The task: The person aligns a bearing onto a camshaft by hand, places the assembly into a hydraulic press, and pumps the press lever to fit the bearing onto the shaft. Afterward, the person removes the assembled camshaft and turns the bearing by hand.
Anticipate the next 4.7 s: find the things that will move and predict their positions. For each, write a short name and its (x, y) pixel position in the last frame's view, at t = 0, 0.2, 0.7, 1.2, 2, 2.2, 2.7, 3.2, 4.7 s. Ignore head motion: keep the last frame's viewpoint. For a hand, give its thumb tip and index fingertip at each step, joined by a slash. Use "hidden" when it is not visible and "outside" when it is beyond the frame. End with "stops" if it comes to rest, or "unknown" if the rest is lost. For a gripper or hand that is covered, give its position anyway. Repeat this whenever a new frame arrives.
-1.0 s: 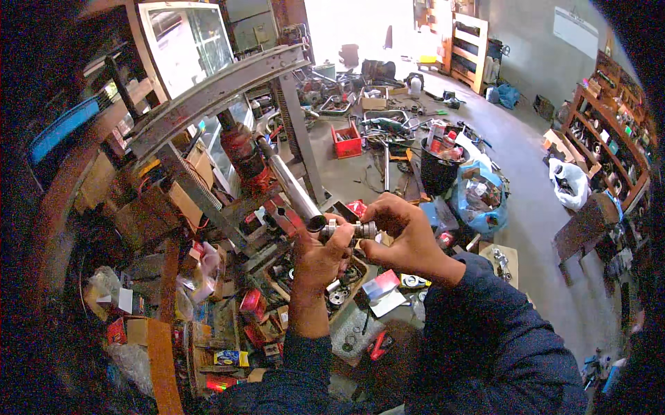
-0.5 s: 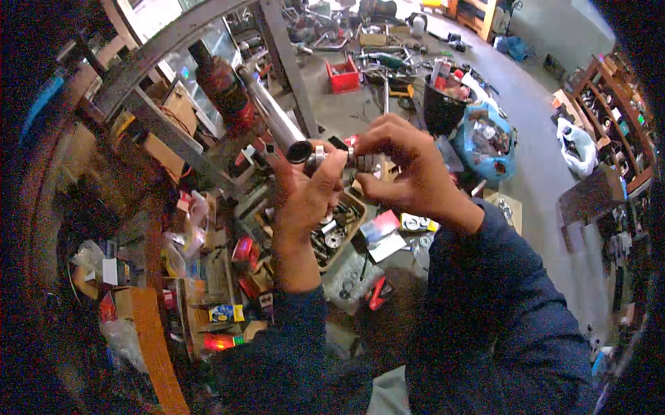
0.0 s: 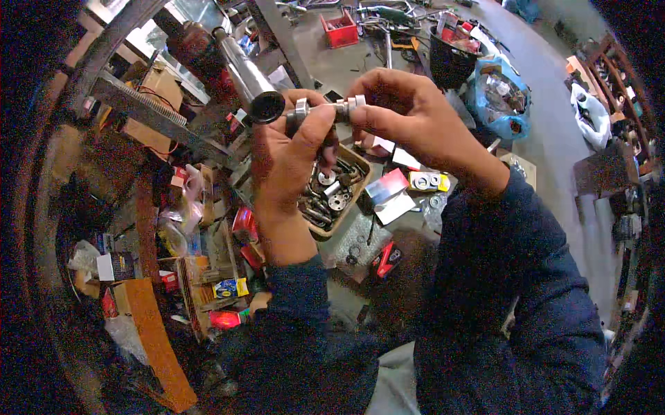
steel camshaft with bearings: (329, 110) (329, 113) (320, 109) (317, 113) (314, 115) (311, 119) (312, 117) (327, 115) (330, 146)
left hand: (330, 106)/(325, 106) (325, 107)/(322, 109) (311, 103)/(314, 105) (308, 108)/(313, 112) (310, 113)/(309, 113) (310, 118)/(309, 115) (314, 118)/(309, 111) (338, 125)/(326, 105) (325, 163)/(324, 149)
right hand: (358, 129)/(354, 104) (356, 126)/(351, 97) (345, 121)/(343, 99) (338, 125)/(336, 103) (337, 128)/(331, 102) (337, 132)/(331, 103) (338, 125)/(330, 102) (347, 120)/(342, 101) (343, 148)/(339, 127)

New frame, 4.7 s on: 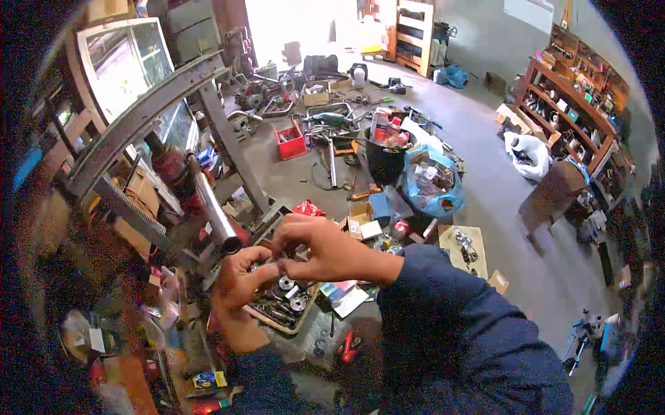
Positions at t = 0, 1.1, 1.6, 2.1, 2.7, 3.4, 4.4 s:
steel camshaft with bearings: (279, 260) (276, 232) (270, 245) (274, 250) (276, 247) (291, 223) (294, 212)
left hand: (277, 273)/(276, 262) (277, 243)/(280, 227) (281, 250)/(270, 232) (283, 255)/(273, 236) (293, 255)/(274, 226) (292, 238)/(269, 209) (308, 221)/(269, 195)
right hand: (286, 263)/(282, 247) (290, 243)/(279, 221) (291, 248)/(280, 226) (289, 230)/(282, 211) (284, 227)/(290, 225) (302, 201)/(304, 218) (325, 185)/(319, 203)

